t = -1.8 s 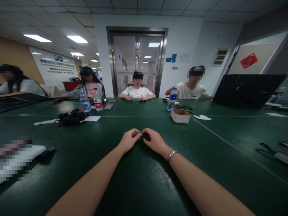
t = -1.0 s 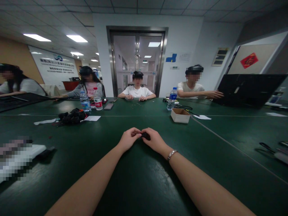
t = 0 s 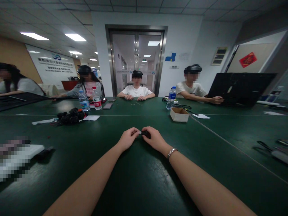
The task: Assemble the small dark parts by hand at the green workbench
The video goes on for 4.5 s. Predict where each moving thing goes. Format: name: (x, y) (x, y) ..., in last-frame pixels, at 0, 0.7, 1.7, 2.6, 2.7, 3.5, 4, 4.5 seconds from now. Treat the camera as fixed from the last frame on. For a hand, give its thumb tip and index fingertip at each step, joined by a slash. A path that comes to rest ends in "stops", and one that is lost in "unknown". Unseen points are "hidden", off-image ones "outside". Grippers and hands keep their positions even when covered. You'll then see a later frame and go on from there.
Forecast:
left hand: (139, 133)/(140, 134) (139, 134)/(141, 132) (140, 131)/(139, 135) (139, 131)/(139, 133) (139, 131)/(139, 134) (129, 133)/(129, 129) (52, 147)/(41, 148) (54, 152)/(47, 154)

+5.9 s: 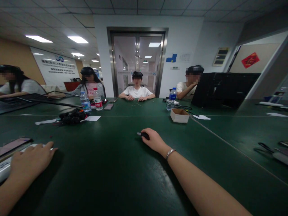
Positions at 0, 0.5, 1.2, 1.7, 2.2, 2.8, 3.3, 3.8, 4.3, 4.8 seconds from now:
left hand: (55, 148)/(53, 148) (84, 146)/(88, 140) (141, 133)/(141, 134) (141, 131)/(140, 130) (141, 134)/(142, 130) (140, 133)/(142, 132) (140, 128)/(140, 137) (140, 130)/(140, 132) (139, 128)/(140, 129) (139, 127)/(139, 136)

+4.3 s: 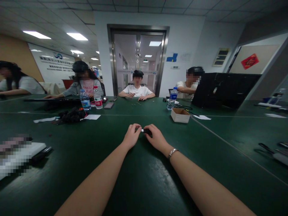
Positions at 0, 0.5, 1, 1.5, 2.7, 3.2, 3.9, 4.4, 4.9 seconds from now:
black flared part with silver tip: (147, 131) (146, 131) (147, 132) (147, 130) (240, 147) (241, 148) (243, 150) (249, 156) (249, 156)
small dark oblong part with metal end: (41, 155) (41, 155) (41, 155) (41, 155) hidden hidden hidden hidden (142, 129)
left hand: (140, 127)/(141, 129) (140, 126)/(139, 135) (142, 129)/(142, 128) (142, 129)/(142, 131) unknown
right hand: (147, 134)/(144, 131) (146, 135)/(143, 131) (146, 134)/(144, 130) (146, 133)/(144, 130) (234, 146)/(238, 147) unknown

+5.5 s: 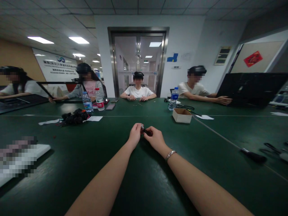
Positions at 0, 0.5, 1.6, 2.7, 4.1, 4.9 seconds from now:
left hand: (140, 124)/(142, 126) (143, 125)/(143, 127) (145, 126)/(144, 126) (143, 125)/(142, 129) (144, 127)/(143, 128) (144, 128)/(143, 126)
right hand: (145, 134)/(145, 133) (146, 133)/(146, 132) (147, 131)/(147, 128) (147, 130)/(145, 126) (147, 131)/(146, 127) (147, 130)/(144, 129)

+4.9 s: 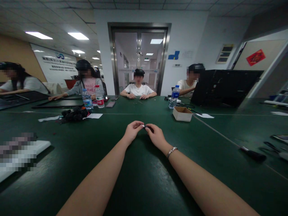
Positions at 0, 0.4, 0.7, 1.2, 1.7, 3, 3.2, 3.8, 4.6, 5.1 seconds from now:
left hand: (144, 126)/(143, 124) (145, 126)/(144, 125) (143, 124)/(141, 128) (140, 121)/(138, 132) (140, 122)/(138, 131) (143, 126)/(141, 130) (143, 125)/(140, 131) (143, 125)/(141, 132) (144, 127)/(142, 128) (145, 129)/(143, 127)

